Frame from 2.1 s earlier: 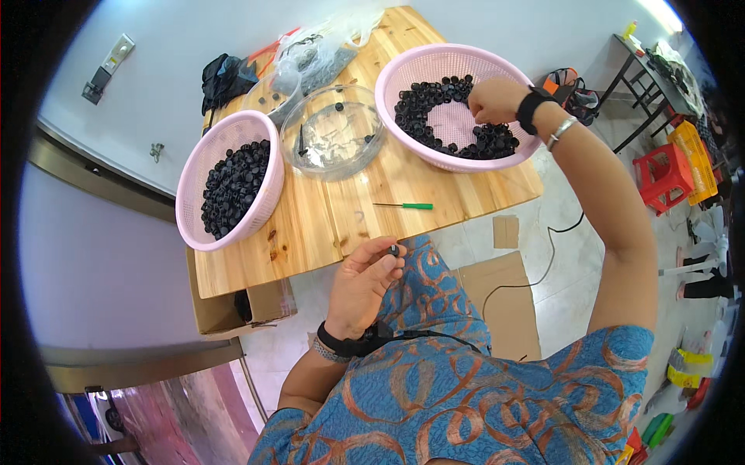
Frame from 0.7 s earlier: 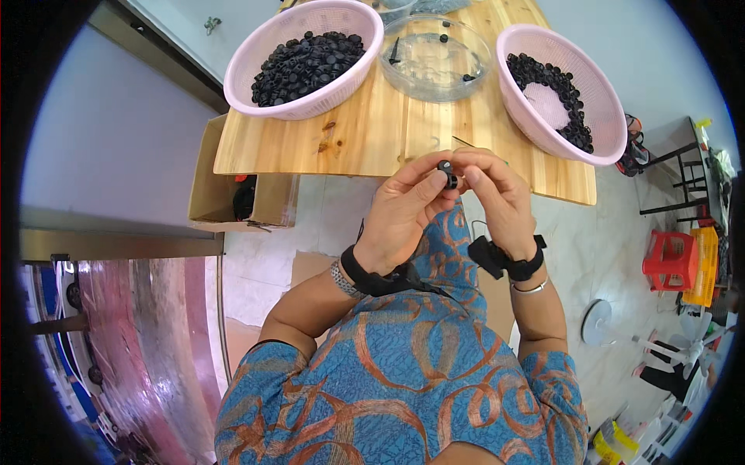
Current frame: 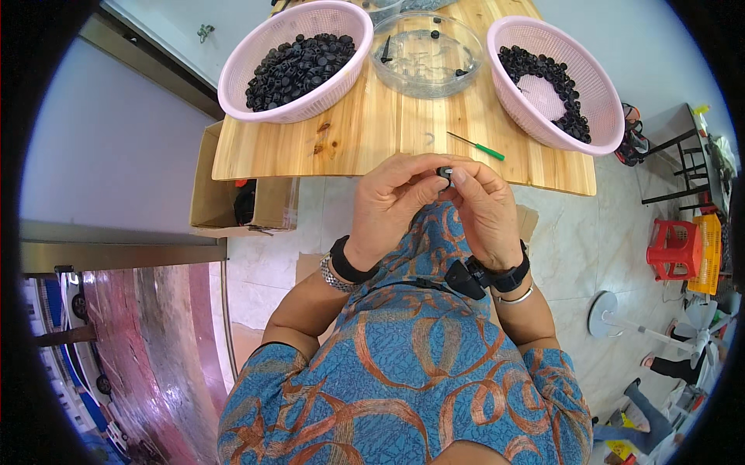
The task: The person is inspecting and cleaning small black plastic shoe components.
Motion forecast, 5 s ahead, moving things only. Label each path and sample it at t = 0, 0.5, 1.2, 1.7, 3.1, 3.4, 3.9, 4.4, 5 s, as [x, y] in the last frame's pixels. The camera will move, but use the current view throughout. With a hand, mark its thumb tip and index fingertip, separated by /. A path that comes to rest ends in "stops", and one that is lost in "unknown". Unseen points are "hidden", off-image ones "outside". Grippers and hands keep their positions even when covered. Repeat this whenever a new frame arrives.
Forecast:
small black plastic cap with metal insert: [445, 173] [444, 174] [462, 182] [464, 181] [487, 175] [463, 175] [454, 177] [451, 175] [448, 178]
round black plastic housing: [447, 185] [446, 188] hidden hidden [435, 160] [430, 164] [424, 170] [430, 169] [430, 171]
left hand: [439, 182]/[445, 158] [441, 186]/[450, 161] [448, 192]/[453, 172] [450, 190]/[452, 175] [426, 169]/[432, 146] [421, 175]/[425, 151] [403, 166]/[427, 157] [409, 167]/[430, 155] [416, 175]/[431, 156]
right hand: [460, 173]/[445, 164] [458, 176]/[442, 165] [466, 192]/[460, 166] [463, 195]/[465, 171] [492, 185]/[489, 166] [464, 185]/[471, 165] [456, 190]/[462, 168] stops

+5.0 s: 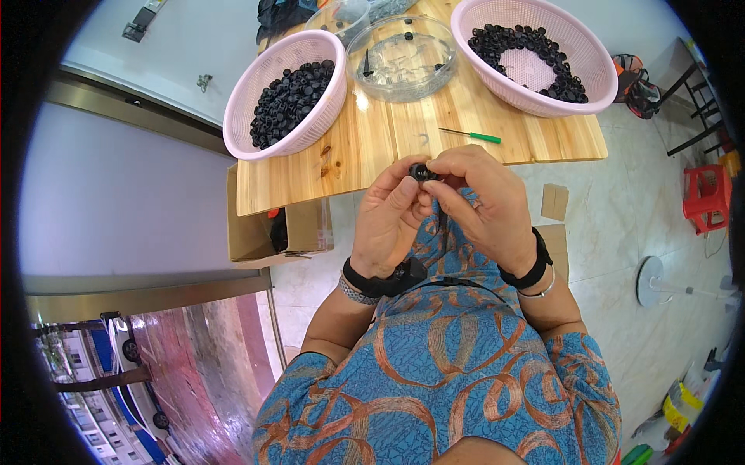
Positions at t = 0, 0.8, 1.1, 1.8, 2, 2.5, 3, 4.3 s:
small black plastic cap with metal insert: [431, 176] [429, 179] [426, 180] [436, 205] [441, 213] [442, 206] [454, 225] [437, 205]
round black plastic housing: [419, 172] [424, 179] [422, 180] [433, 206] [439, 213] [439, 206] [453, 225] [435, 205]
left hand: [405, 178]/[418, 157] [414, 190]/[421, 163] [414, 189]/[423, 166] [414, 203]/[432, 193] [423, 206]/[442, 199] [425, 200]/[440, 209] [439, 215]/[458, 221] [420, 204]/[436, 192]
right hand: [438, 187]/[442, 167] [441, 196]/[449, 179] [441, 194]/[447, 179] [444, 224]/[431, 189] [445, 232]/[439, 201] [444, 228]/[450, 197] [456, 245]/[462, 218] [450, 210]/[446, 194]

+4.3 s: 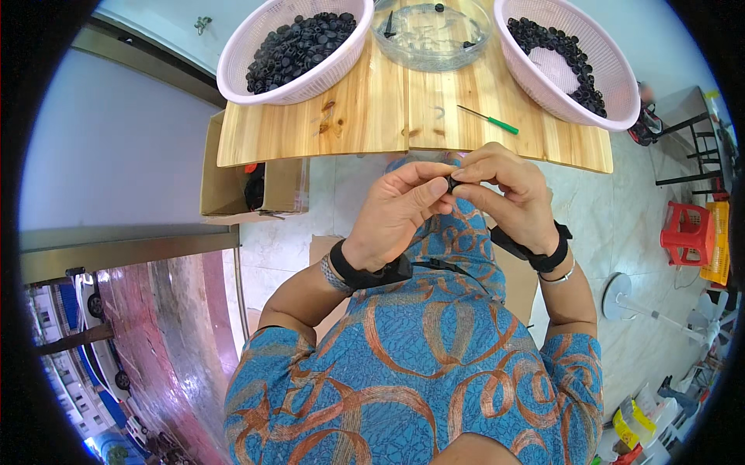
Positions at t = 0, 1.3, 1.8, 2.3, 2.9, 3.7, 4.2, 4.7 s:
small black plastic cap with metal insert: [453, 184] [416, 161] [414, 163] [416, 168] [413, 154] [409, 134] [416, 130] [419, 136]
round black plastic housing: [451, 184] [416, 161] [414, 163] [416, 168] [413, 154] [409, 134] [416, 130] [419, 136]
green-handled screwdriver: [489, 120] [448, 177] [449, 183] [451, 186] [438, 178] [437, 153] [442, 149] [448, 155]
left hand: [435, 179]/[453, 170] [394, 152]/[428, 150] [392, 153]/[431, 160] [397, 159]/[432, 156] [403, 162]/[425, 154] [389, 128]/[419, 120] [398, 125]/[429, 116] [408, 143]/[421, 120]
right hand: [466, 192]/[466, 174] [465, 186]/[453, 169] [460, 191]/[448, 172] [462, 196]/[453, 176] [448, 186]/[441, 177] [442, 161]/[432, 138] [449, 160]/[440, 138] [456, 165]/[449, 145]

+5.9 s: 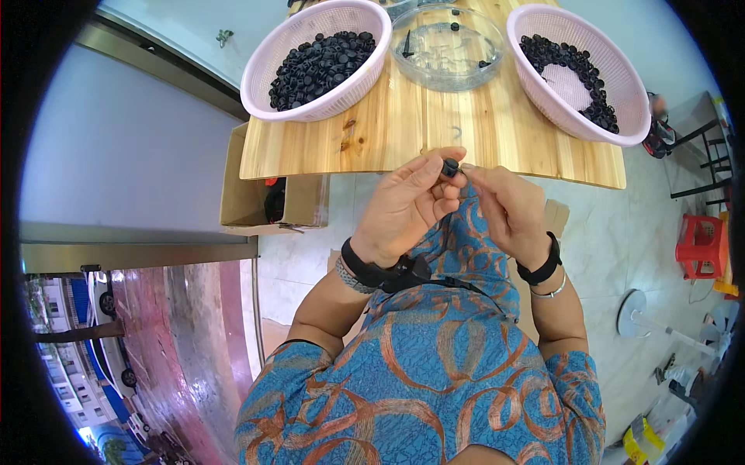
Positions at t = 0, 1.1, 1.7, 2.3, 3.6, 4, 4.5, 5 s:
small black plastic cap with metal insert: [449, 169] [451, 179] [451, 187] [447, 168] [439, 170] [441, 158] hidden hidden
round black plastic housing: [449, 169] [451, 179] [451, 187] [447, 168] [439, 170] [441, 158] hidden hidden
green-handled screwdriver: [475, 184] [487, 203] [487, 206] [467, 191] [468, 191] [461, 176] hidden hidden
left hand: [426, 157]/[456, 153] [437, 181]/[457, 167] [442, 195]/[452, 172] [437, 178]/[445, 154] [426, 174]/[451, 164] [426, 163]/[450, 150] [429, 116]/[438, 105] [371, 122]/[383, 111]
right hand: [481, 190]/[471, 169] [494, 208]/[475, 189] [491, 212]/[477, 192] [473, 202]/[467, 171] [476, 198]/[462, 171] [467, 180]/[461, 156] [452, 110]/[450, 98] [505, 114]/[494, 101]

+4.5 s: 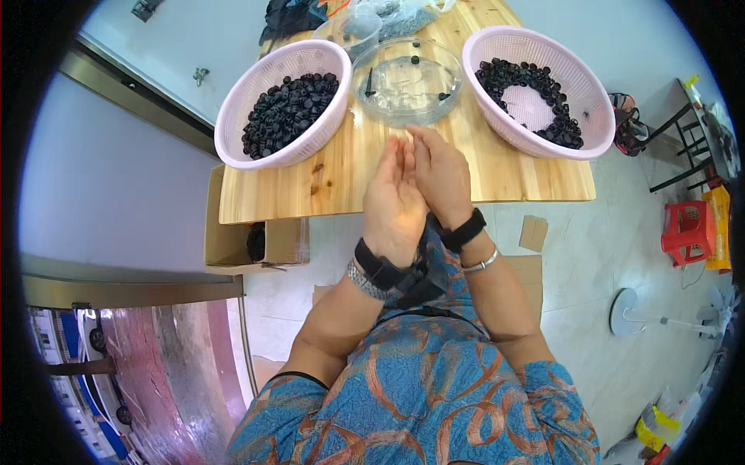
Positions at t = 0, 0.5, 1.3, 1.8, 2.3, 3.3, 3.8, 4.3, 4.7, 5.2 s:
left hand: [394, 146]/[402, 134] [338, 157]/[350, 145] [282, 250]/[286, 239] [303, 210]/[311, 200] [369, 191]/[380, 183] [315, 82]/[324, 75] [343, 37]/[342, 33] [345, 46]/[345, 42] [361, 16]/[365, 14] [347, 4]/[363, 5]
right hand: [415, 139]/[413, 126] [468, 135]/[458, 124] [484, 128]/[478, 104] [574, 88]/[571, 82] [559, 108]/[560, 103] [534, 91]/[536, 84] [448, 178]/[429, 158] [443, 170]/[433, 158] [443, 163]/[433, 158] [439, 132]/[426, 123]

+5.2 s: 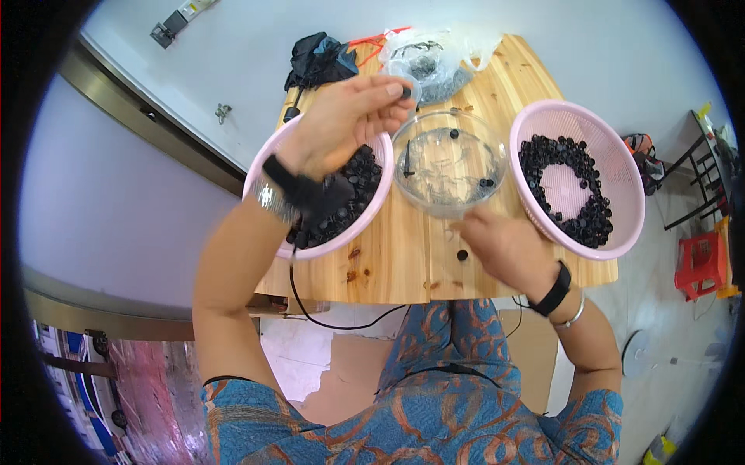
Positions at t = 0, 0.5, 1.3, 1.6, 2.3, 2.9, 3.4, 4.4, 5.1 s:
small black plastic cap: [406, 92] [425, 305] [411, 313] [410, 311] [415, 289] [410, 267] [420, 282] [449, 295] [480, 301]
small metal spring clip: hidden hidden hidden hidden [434, 156] [436, 171] [423, 283] [452, 297] [477, 300]
left hand: [395, 92]/[410, 91] [417, 306]/[425, 296] [401, 312]/[411, 305] [398, 309]/[408, 302] [401, 287]/[414, 279] [397, 274]/[407, 261] [406, 292]/[415, 269] [441, 297]/[447, 279] [464, 309]/[467, 292]
right hand: [479, 239]/[468, 230] [439, 178]/[434, 176] [425, 183]/[423, 184] [434, 173]/[429, 169] [441, 157]/[438, 152] [448, 174]/[441, 170] [437, 287]/[432, 275] [465, 304]/[465, 293] [485, 312]/[488, 295]

